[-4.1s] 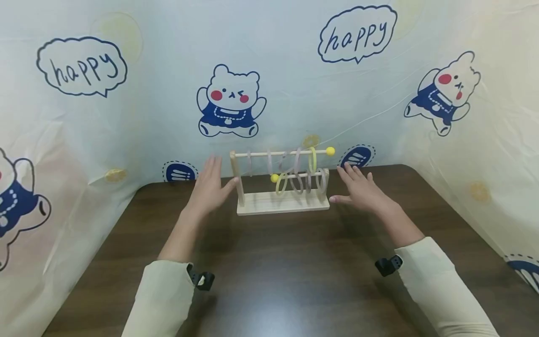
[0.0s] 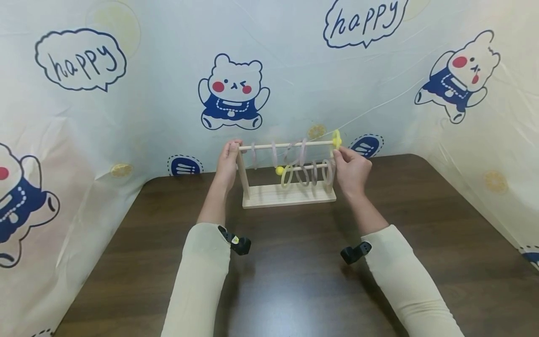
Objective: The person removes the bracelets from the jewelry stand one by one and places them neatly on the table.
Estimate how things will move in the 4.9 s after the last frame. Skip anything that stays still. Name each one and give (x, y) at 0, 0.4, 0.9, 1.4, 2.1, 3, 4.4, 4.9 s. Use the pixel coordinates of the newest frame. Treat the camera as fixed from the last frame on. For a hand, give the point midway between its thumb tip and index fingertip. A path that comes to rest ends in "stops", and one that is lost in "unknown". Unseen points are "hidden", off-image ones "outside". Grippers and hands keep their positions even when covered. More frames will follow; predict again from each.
yellow-green bangle: (337, 142) (342, 143) (349, 139) (327, 144) (295, 166) (270, 199) (264, 225) (263, 226)
right hand: (329, 148) (335, 147) (345, 144) (328, 148) (298, 168) (273, 197) (264, 221) (264, 222)

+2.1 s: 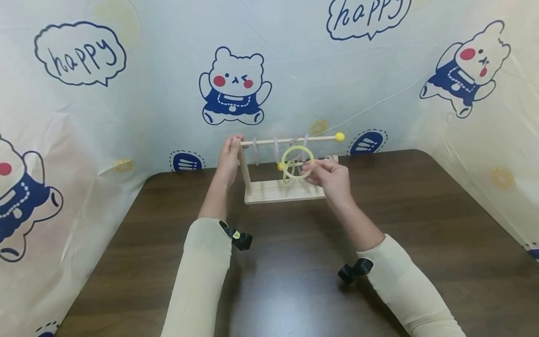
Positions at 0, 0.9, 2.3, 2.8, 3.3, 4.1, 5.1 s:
yellow-green bangle: (297, 162) (271, 195) (265, 221) stops
right hand: (300, 164) (275, 193) (266, 218) (266, 218) (269, 222) (271, 205) (296, 155)

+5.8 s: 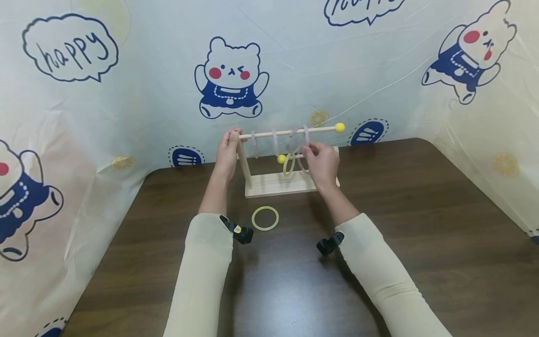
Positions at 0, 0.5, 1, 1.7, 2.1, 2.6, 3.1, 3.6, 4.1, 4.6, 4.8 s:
lilac bangle: (306, 139) (308, 139) (310, 137) (316, 132) (319, 132) (324, 132) (330, 130) (338, 131) (342, 129) (350, 127) (353, 125)
right hand: (298, 144) (301, 144) (304, 143) (310, 138) (313, 137) (317, 137) (322, 136) (328, 136) (334, 134) (341, 132) (345, 131)

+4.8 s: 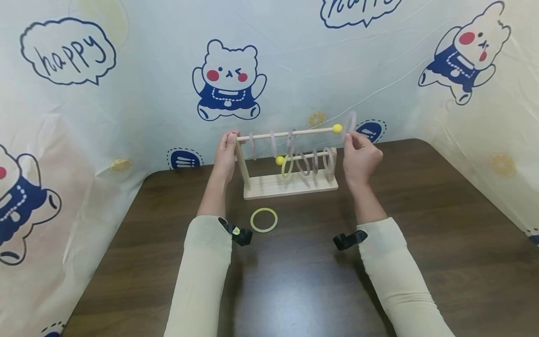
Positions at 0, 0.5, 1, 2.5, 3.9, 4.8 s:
lilac bangle: (350, 126) (347, 123) (331, 132) (297, 179) (291, 210) (293, 215)
right hand: (343, 132) (345, 130) (332, 136) (301, 178) (292, 204) (295, 209)

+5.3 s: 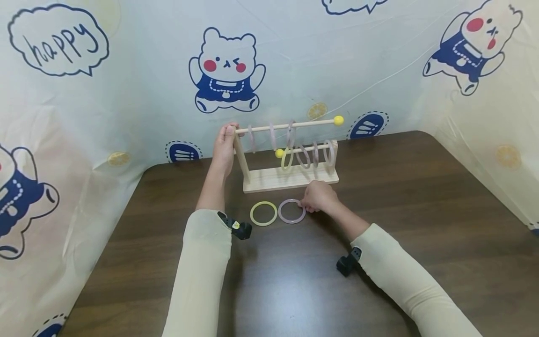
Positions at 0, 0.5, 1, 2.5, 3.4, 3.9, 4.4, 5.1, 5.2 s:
translucent grey-pink bangle: (291, 134) (291, 134) (291, 134) (291, 134) (293, 135) (294, 131) (300, 130) (307, 130) (309, 130)
right hand: (295, 207) (294, 203) (290, 184) (278, 140) (288, 138) (290, 137) (296, 135) (302, 135) (303, 135)

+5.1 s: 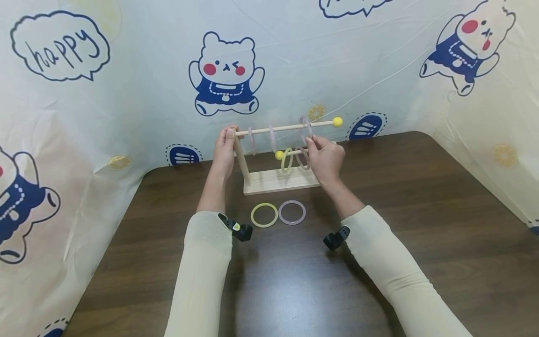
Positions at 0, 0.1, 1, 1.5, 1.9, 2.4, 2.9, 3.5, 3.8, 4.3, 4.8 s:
translucent grey-pink bangle: (306, 131) (308, 131) (320, 131) (325, 130) (330, 128) (336, 127) (346, 127) (350, 124) (342, 123) (323, 148) (315, 167)
right hand: (301, 136) (303, 136) (312, 137) (316, 137) (320, 135) (327, 133) (338, 131) (344, 128) (340, 128) (323, 150) (319, 166)

